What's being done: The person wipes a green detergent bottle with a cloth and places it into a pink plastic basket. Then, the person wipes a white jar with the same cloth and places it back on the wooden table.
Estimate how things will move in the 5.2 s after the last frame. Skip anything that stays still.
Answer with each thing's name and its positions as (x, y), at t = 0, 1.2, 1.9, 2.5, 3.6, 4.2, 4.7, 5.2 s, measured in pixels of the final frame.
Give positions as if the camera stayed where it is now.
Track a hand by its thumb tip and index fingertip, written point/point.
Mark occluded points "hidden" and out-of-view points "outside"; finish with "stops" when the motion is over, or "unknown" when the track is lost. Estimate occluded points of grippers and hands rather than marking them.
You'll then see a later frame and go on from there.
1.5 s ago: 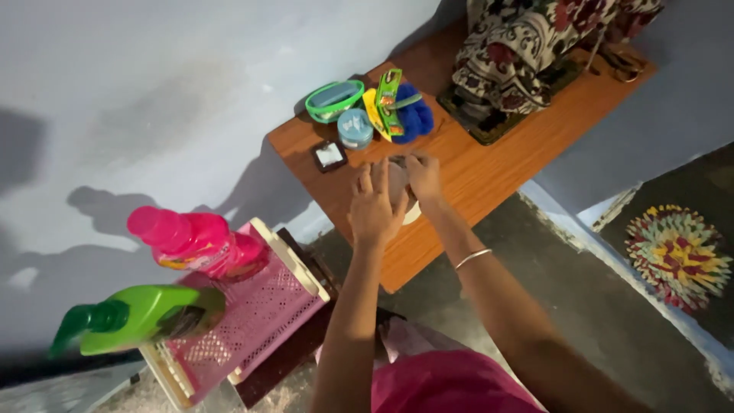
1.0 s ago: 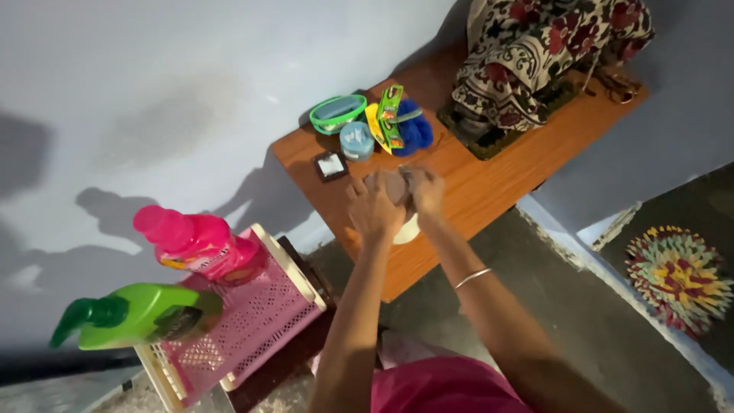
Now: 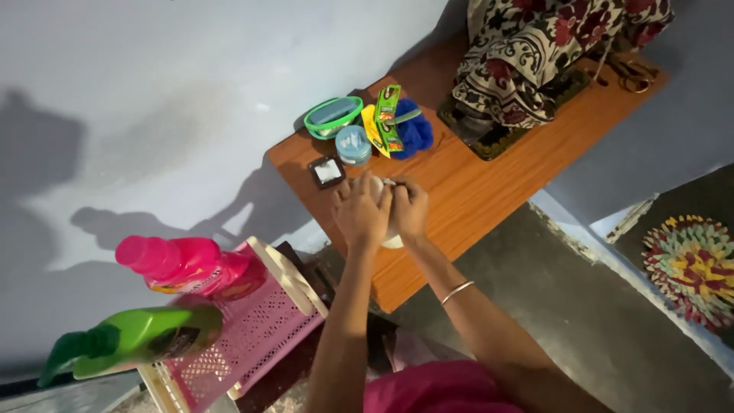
white jar with pink lid: (383, 213) (382, 205) (389, 218) (400, 212) (398, 215) (389, 220) (386, 212) (375, 210)
small grey cloth: (393, 187) (409, 197) (415, 212) (400, 165) (422, 187) (421, 190) (420, 192) (403, 201)
left hand: (381, 188)/(365, 168) (380, 187)/(350, 177) (389, 195)/(362, 189) (401, 185)/(386, 178) (404, 193)/(385, 185) (419, 199)/(393, 188) (401, 194)/(377, 180) (365, 182)/(343, 177)
right hand: (400, 186)/(390, 178) (408, 179)/(402, 180) (413, 199)/(406, 193) (411, 160)/(400, 154) (430, 168)/(413, 170) (420, 198)/(417, 205) (427, 170)/(414, 168) (404, 190)/(399, 187)

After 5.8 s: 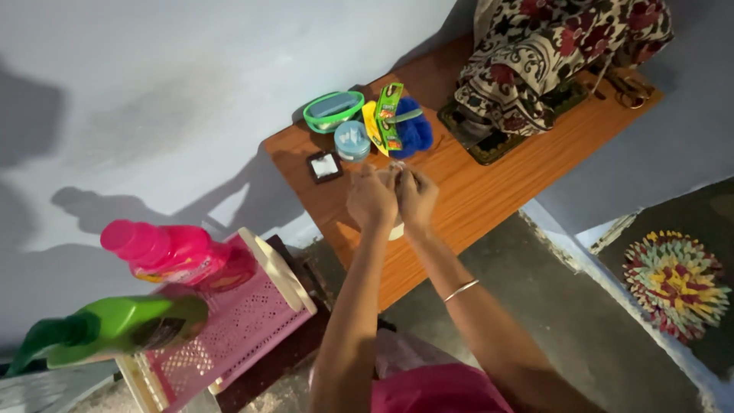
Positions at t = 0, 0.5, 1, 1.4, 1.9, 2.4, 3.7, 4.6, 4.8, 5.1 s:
white jar with pink lid: (389, 206) (392, 206) (386, 214) (390, 206) (390, 203) (390, 203) (382, 205) (401, 195) (405, 199) (416, 197)
small grey cloth: (399, 174) (414, 224) (419, 211) (419, 214) (418, 217) (407, 189) (415, 205) (423, 206) (424, 218) (446, 225)
left hand: (397, 171)/(372, 169) (398, 180)/(369, 178) (411, 188)/(402, 184) (405, 189)/(394, 181) (406, 219)/(397, 180) (400, 188)/(375, 167) (382, 182)/(347, 177) (411, 166)/(380, 159) (421, 173)/(394, 162) (435, 179)/(399, 166)
right hand: (407, 170)/(399, 172) (423, 203)/(413, 210) (433, 193)/(423, 185) (417, 200)/(412, 206) (418, 207)/(409, 204) (417, 182)/(407, 182) (423, 191)/(420, 192) (430, 192)/(423, 191) (434, 201)/(429, 200) (455, 210)/(447, 214)

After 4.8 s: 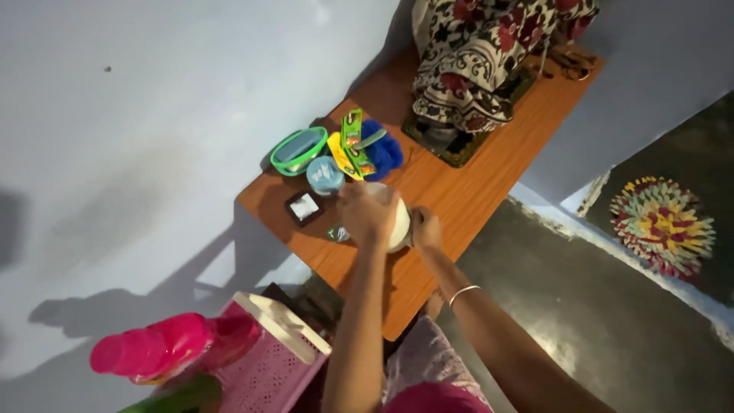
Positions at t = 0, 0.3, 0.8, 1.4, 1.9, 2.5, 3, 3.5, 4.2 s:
white jar with pink lid: (387, 219) (396, 214) (396, 226) (390, 226) (378, 231) (369, 231) (388, 219) (393, 233) (389, 231)
small grey cloth: (412, 226) (435, 227) (411, 200) (411, 230) (405, 221) (384, 212) (413, 232) (426, 221) (417, 219)
left hand: (394, 189)/(364, 186) (409, 192)/(371, 188) (410, 197)/(391, 197) (407, 224)/(384, 199) (376, 208)/(349, 194) (370, 202)/(342, 198) (399, 205)/(373, 193) (399, 205)/(369, 203) (383, 200)/(373, 199)
right hand: (416, 207)/(411, 207) (438, 210)/(432, 216) (419, 199)/(407, 202) (413, 214)/(401, 213) (406, 210)/(403, 204) (389, 209)/(384, 200) (419, 221)/(409, 214) (434, 208)/(421, 211) (414, 208)/(405, 211)

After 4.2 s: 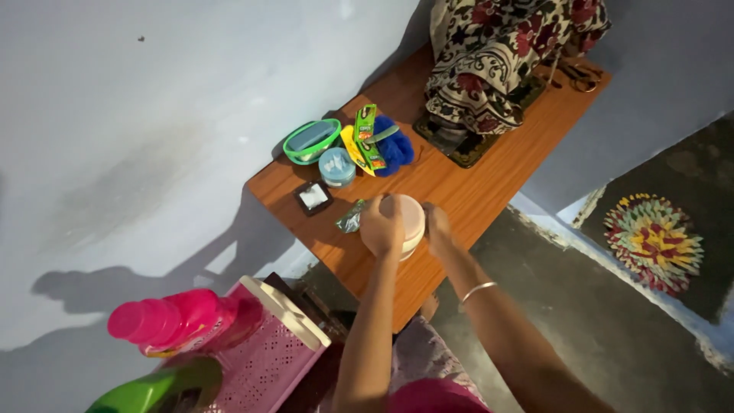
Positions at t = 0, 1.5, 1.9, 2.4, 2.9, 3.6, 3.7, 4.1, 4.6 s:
white jar with pink lid: (401, 226) (401, 215) (393, 213) (397, 224) (387, 235) (385, 230) (384, 227) (385, 232) (396, 220)
small grey cloth: (427, 218) (422, 205) (422, 213) (426, 197) (379, 191) (377, 197) (375, 195) (405, 202) (428, 207)
left hand: (399, 194)/(388, 194) (411, 186)/(398, 184) (389, 182)/(380, 187) (382, 194)/(367, 202) (367, 197)/(373, 193) (370, 192)/(374, 193) (369, 193)/(370, 191) (365, 195)/(373, 189) (376, 193)/(376, 191)
right hand: (424, 207)/(414, 209) (429, 189)/(415, 192) (419, 197)/(408, 202) (433, 177)/(424, 176) (376, 188)/(386, 188) (378, 207)/(377, 189) (376, 207)/(374, 185) (376, 174)/(385, 179) (422, 188)/(421, 199)

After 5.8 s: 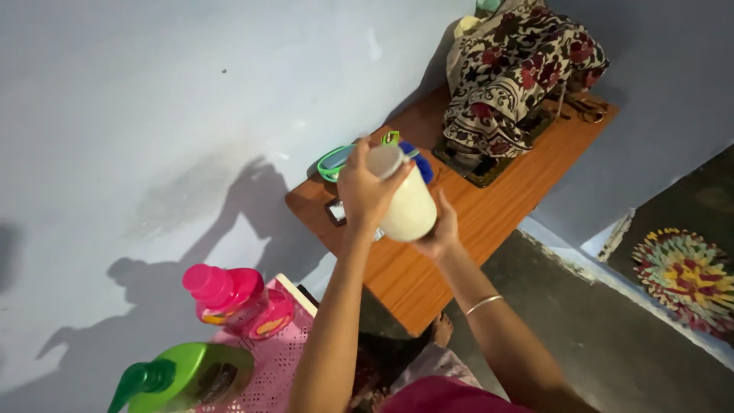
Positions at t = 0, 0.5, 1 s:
white jar with pink lid: (401, 197) (356, 136) (351, 93)
small grey cloth: (429, 232) (414, 156) (407, 151)
left hand: (412, 165)/(376, 144) (323, 117)/(289, 109) (297, 68)/(277, 66)
right hand: (441, 189)/(406, 186) (429, 149)/(422, 131) (422, 143)/(427, 115)

